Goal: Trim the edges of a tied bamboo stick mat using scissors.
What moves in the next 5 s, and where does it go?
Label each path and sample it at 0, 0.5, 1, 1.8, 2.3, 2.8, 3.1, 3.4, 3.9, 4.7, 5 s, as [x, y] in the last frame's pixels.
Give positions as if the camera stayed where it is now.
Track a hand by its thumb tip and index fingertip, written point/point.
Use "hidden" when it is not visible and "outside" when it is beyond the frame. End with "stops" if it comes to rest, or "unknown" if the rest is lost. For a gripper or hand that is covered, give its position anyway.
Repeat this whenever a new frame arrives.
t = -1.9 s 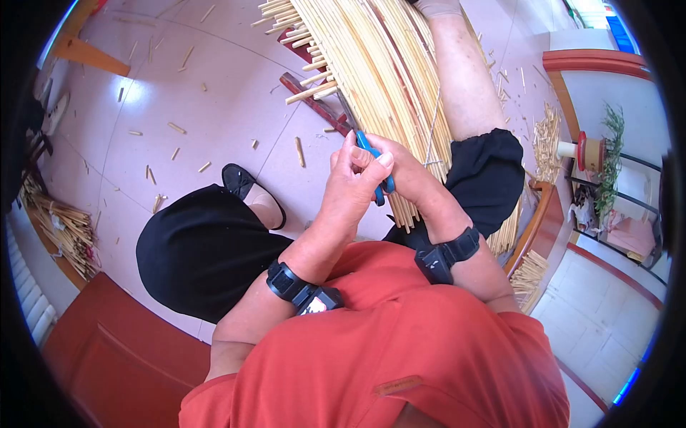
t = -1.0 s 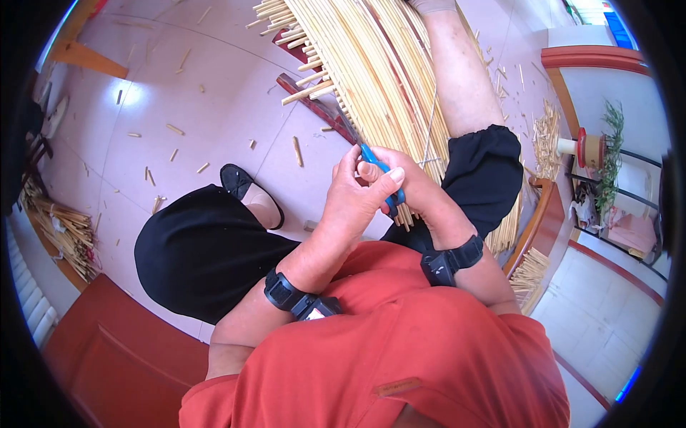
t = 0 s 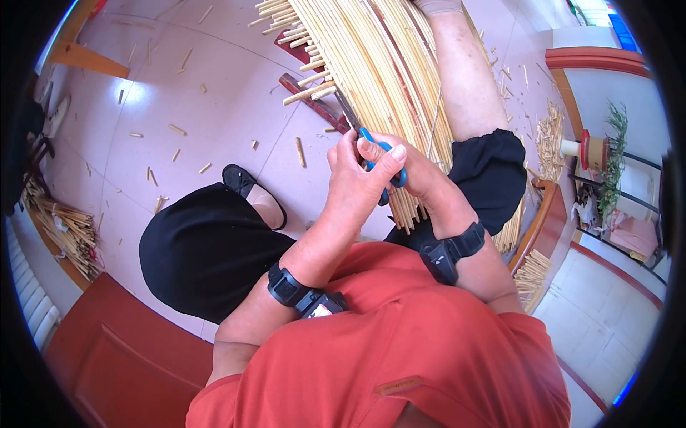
blue-handled scissors: [361, 132] [357, 127] [359, 129] [361, 135] [361, 147] [356, 128] [360, 132] [368, 159] [358, 137] [357, 126] [370, 149]
left hand: [398, 146]/[362, 131] [396, 141]/[365, 131] [390, 145]/[364, 134] [390, 154]/[378, 150] [395, 165]/[373, 152] [391, 141]/[373, 135] [389, 147]/[376, 139] [401, 179]/[383, 165] [392, 152]/[366, 136] [385, 144]/[372, 134] [383, 164]/[370, 149]
right hand: [359, 139]/[357, 161] [359, 132]/[355, 157] [348, 137]/[349, 156] [347, 150]/[356, 161] [356, 157]/[354, 172] [349, 136]/[350, 155] [346, 144]/[353, 159] [358, 172]/[359, 186] [350, 148]/[354, 164] [342, 138]/[348, 153] [357, 165]/[362, 175]

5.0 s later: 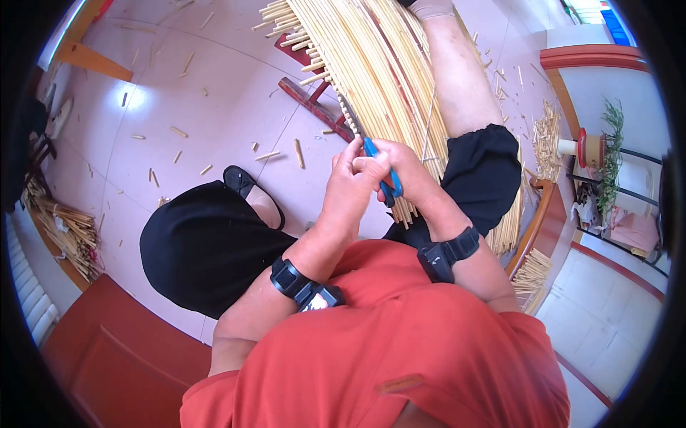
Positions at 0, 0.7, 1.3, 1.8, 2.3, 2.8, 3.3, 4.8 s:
blue-handled scissors: [368, 143] [435, 194] [424, 235] [408, 249] [367, 182] [331, 142] [331, 136] [328, 127]
tied bamboo stick mat: [378, 75] [378, 75] [352, 73] [357, 67] [363, 72] stops
left hand: [380, 156]/[368, 145] [367, 172]/[367, 168] [360, 173]/[355, 153] [347, 160]/[334, 126] [329, 150]/[317, 135] [306, 137]/[321, 131] [325, 134]/[322, 130] [357, 137]/[334, 126]
right hand: [355, 157]/[360, 169] [420, 204]/[415, 199] [409, 250]/[408, 238] [394, 261]/[397, 252] [360, 209]/[360, 191] [333, 146]/[331, 164] [331, 139]/[327, 154] [326, 130]/[322, 149]

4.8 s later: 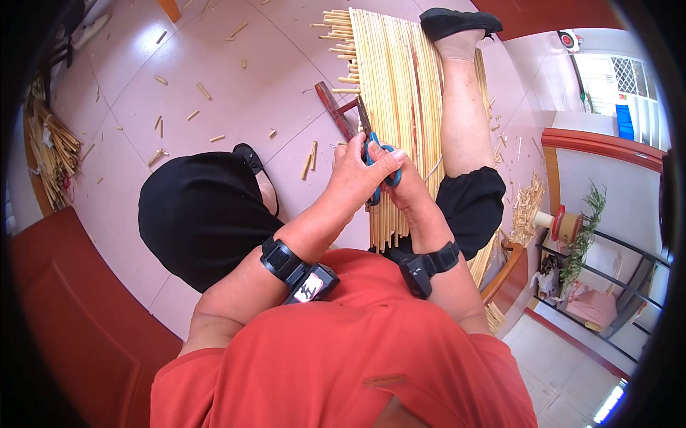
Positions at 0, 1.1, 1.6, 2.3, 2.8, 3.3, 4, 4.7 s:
left hand: [393, 154]/[369, 139] [397, 153]/[370, 140] [393, 156]/[382, 154] [400, 159]/[371, 141] [392, 151]/[378, 146] [387, 167]/[374, 165] [387, 141]/[373, 143] [384, 146]/[366, 136]

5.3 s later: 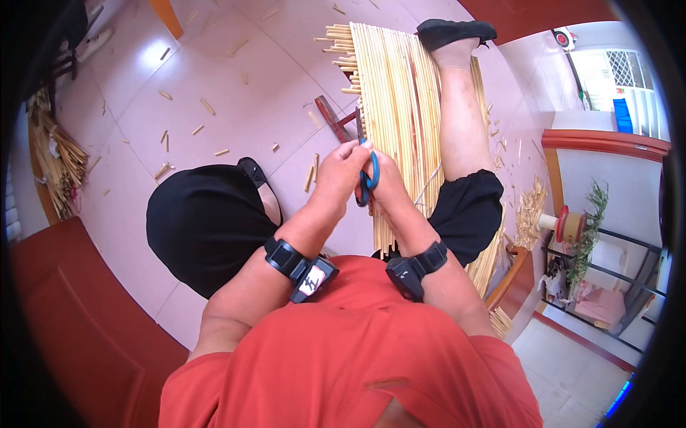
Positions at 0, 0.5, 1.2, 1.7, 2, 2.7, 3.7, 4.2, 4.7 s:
blue-handled scissors: [363, 144] [406, 187] [389, 170] [381, 147] [380, 146] [383, 147] [383, 143] stops
tied bamboo stick mat: [400, 110] [403, 119] [409, 122] stops
left hand: [366, 141]/[372, 153] [376, 162]/[377, 163] [364, 156]/[367, 159] [395, 163]/[373, 153] [403, 173]/[376, 153] [406, 180]/[391, 175] [412, 169]/[386, 148] [406, 162]/[385, 149] [410, 164]/[393, 167]
right hand: [360, 149]/[351, 159] [410, 187]/[392, 191] [394, 174]/[377, 185] [387, 149]/[373, 163] [387, 148]/[372, 163] [380, 156]/[371, 168] [392, 141]/[375, 157] [389, 137]/[374, 155] [381, 147]/[370, 161]

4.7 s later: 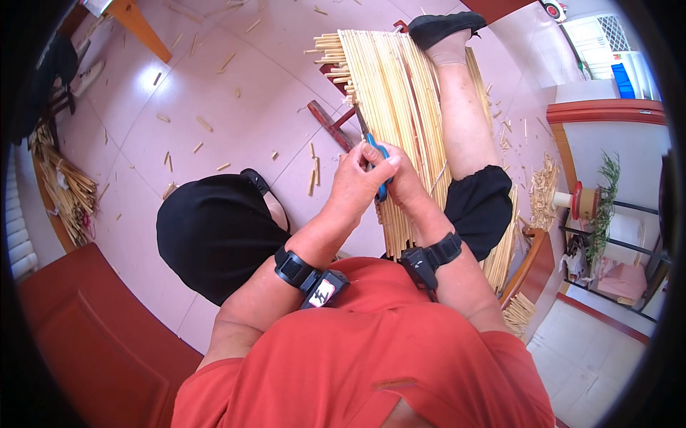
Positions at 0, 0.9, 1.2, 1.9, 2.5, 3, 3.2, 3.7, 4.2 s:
left hand: [397, 158]/[382, 163] [399, 160]/[385, 151] [390, 149]/[375, 146] [399, 169]/[384, 169] [392, 147]/[380, 147] [393, 161]/[379, 156] [392, 152]/[379, 147] [389, 141]/[378, 135] [388, 152]/[371, 156]
right hand: [367, 144]/[360, 160] [372, 142]/[362, 158] [367, 132]/[359, 151] [371, 154]/[361, 165] [367, 128]/[358, 146] [373, 141]/[361, 154] [369, 135]/[358, 150] [363, 126]/[357, 145] [357, 137]/[357, 147]

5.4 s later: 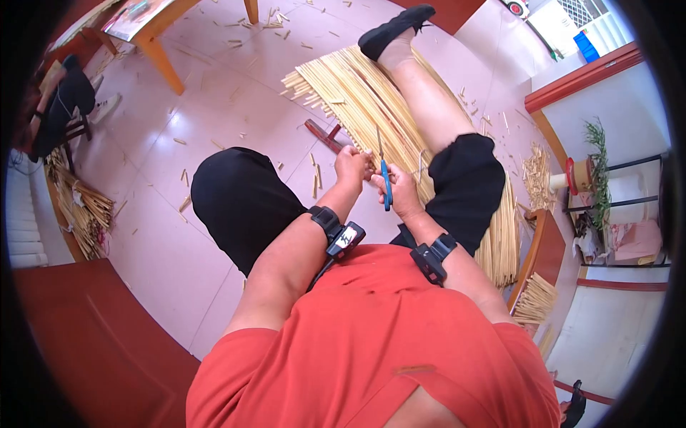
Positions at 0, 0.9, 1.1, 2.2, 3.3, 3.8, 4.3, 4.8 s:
blue-handled scissors: [384, 165] [378, 126] [364, 127] [352, 124] [346, 119] [348, 121] [345, 114] [352, 127]
tied bamboo stick mat: [373, 116] [368, 102] stops
left hand: [368, 152]/[363, 153] [334, 135]/[331, 130] [354, 121]/[347, 133] [343, 109]/[353, 127] [360, 115]/[358, 123] [363, 114]/[344, 126] [362, 109]/[350, 117] [371, 124]/[344, 132]
right hand: [372, 178]/[375, 176] [377, 131]/[370, 138] [366, 128]/[357, 143] [349, 124]/[349, 140] [347, 127]/[345, 135] [346, 122]/[347, 138] [345, 120]/[346, 133] [349, 130]/[350, 142]

